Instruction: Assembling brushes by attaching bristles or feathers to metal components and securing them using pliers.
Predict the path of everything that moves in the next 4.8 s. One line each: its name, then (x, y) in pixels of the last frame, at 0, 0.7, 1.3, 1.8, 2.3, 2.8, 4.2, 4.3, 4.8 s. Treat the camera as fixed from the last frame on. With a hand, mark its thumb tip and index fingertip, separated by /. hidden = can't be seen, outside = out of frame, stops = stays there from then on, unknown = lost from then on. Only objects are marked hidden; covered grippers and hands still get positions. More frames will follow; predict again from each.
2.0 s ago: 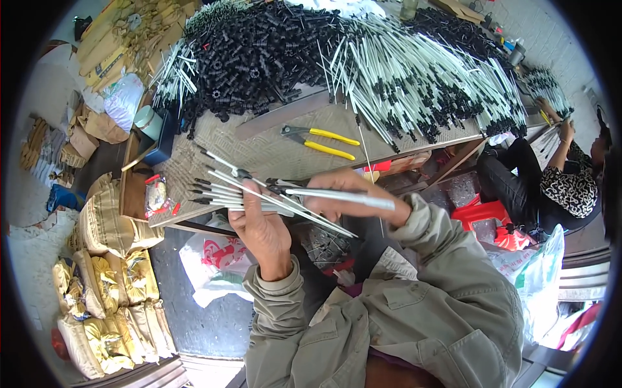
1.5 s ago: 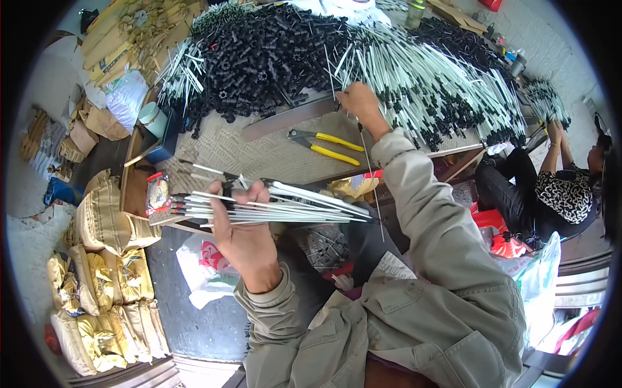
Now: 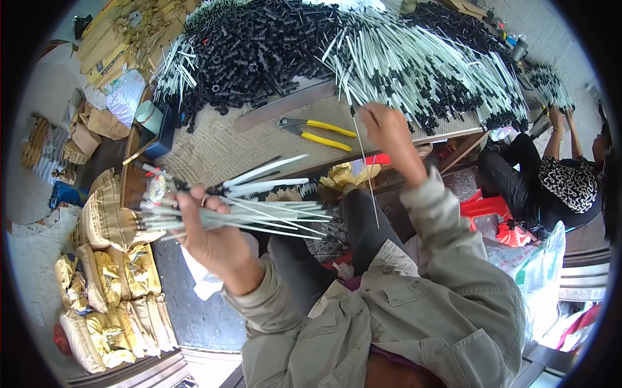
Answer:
bundle of white rods with black tips: (231, 213) (286, 244) (313, 160) (280, 175) (282, 195) (262, 210) (324, 185) (321, 189) (326, 201)
white rod with black joint: (359, 138) (262, 110) (334, 126) (283, 123) (290, 125) (290, 125) (356, 193) (352, 194) hidden
left hand: (176, 199)/(174, 195) (258, 227)/(265, 214) (293, 115)/(296, 112) (243, 149)/(253, 139) (248, 170)/(257, 159) (241, 190)/(251, 181) (328, 162)/(334, 153) (333, 170)/(336, 163) (347, 206)/(344, 185)
right hand: (363, 113)/(363, 113) (306, 67)/(300, 70) (389, 123)/(388, 132) (333, 102)/(324, 108) (340, 76)/(349, 80) (318, 61)/(326, 56) (371, 184)/(378, 181) (362, 184)/(368, 182) (345, 201)/(347, 184)

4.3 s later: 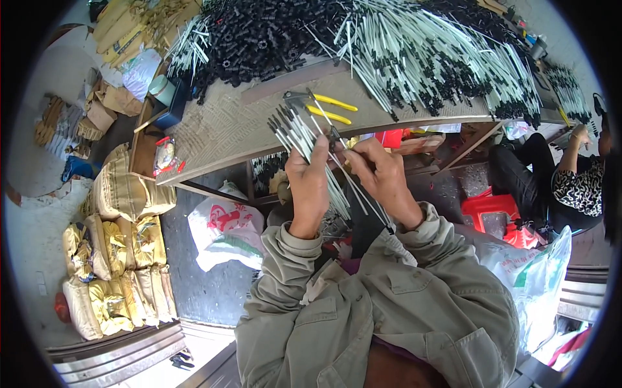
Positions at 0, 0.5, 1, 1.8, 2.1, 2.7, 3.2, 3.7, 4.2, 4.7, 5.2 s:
bundle of white rods with black tips: (309, 157) (309, 166) (313, 176) (271, 171) (266, 162) (306, 203) (286, 136) (280, 131) (282, 133) (281, 132) (273, 129)
thin metal wire: hidden hidden hidden hidden hidden hidden (307, 32) (308, 33) (304, 28) (284, 118) (277, 114)
left hand: (321, 139)/(326, 132) (331, 173)/(330, 153) (335, 187)/(337, 179) (323, 197)/(323, 165) (296, 146)/(301, 122) (316, 250)/(341, 227) (297, 150)/(303, 141) (288, 138)/(297, 129) (290, 138)/(298, 126) (283, 139)/(284, 136) (282, 142)/(278, 134)
right hand: (351, 154)/(358, 153) (328, 166)/(330, 149) (328, 176)/(322, 164) (306, 205)/(286, 193) (337, 200)/(300, 216) (332, 98)/(279, 126) (310, 55)/(311, 53) (313, 57)/(311, 59) (311, 43)/(306, 46) (309, 121)/(295, 113) (304, 122)/(289, 110)

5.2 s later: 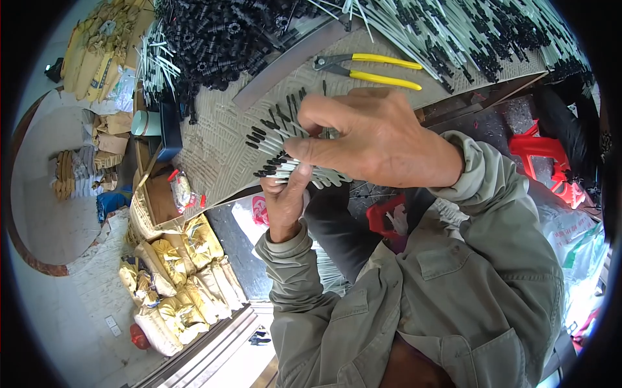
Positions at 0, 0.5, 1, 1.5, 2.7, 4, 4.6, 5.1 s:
thin metal wire: (287, 153) (281, 159) (278, 159) (277, 160) (280, 159) (283, 165) (276, 168) (274, 165)
left hand: (306, 166)/(299, 156) (302, 170)/(294, 147) (291, 170)/(294, 156) (281, 168)/(299, 161) (285, 169)/(292, 174) (290, 171)/(304, 151) (294, 178)/(301, 155) (288, 182)/(302, 158)
right hand: (329, 149)/(302, 144) (321, 153)/(294, 149) (320, 151)/(290, 146) (317, 162)/(301, 150) (320, 147)/(301, 146) (313, 154)/(303, 148) (312, 168)/(292, 156) (320, 165)/(288, 154)

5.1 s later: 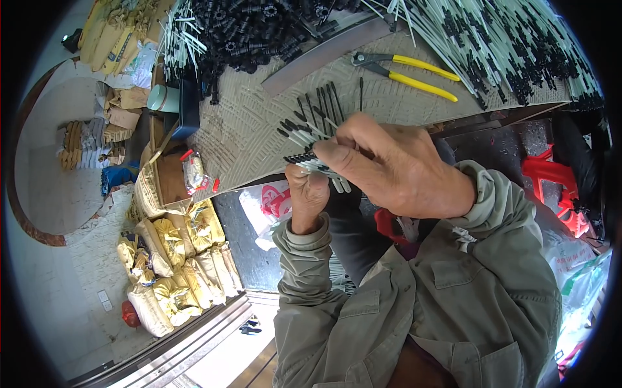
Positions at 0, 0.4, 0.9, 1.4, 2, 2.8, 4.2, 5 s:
bundle of white rods with black tips: (315, 141) (311, 139) (338, 154) (337, 140) (324, 144) (324, 148) (320, 146) (325, 149)
thin metal wire: (309, 156) (306, 158) (342, 158) (340, 149) (318, 143) (314, 148) (318, 153) (325, 154)
thin metal wire: hidden hidden hidden hidden outside (317, 98) (303, 112) (310, 111)
left hand: (317, 176)/(329, 153) (343, 164)/(339, 154) (366, 170)/(368, 153) (363, 163)/(366, 143) (348, 161)/(352, 146) (347, 161)/(349, 144) (350, 163)/(355, 145) (354, 168)/(358, 148)
right hand: (356, 162)/(328, 147) (353, 169)/(325, 146) (334, 128)/(309, 122) (343, 1)/outside outside (356, 103)/(328, 98) (320, 119)/(308, 112) (318, 122)/(310, 116)

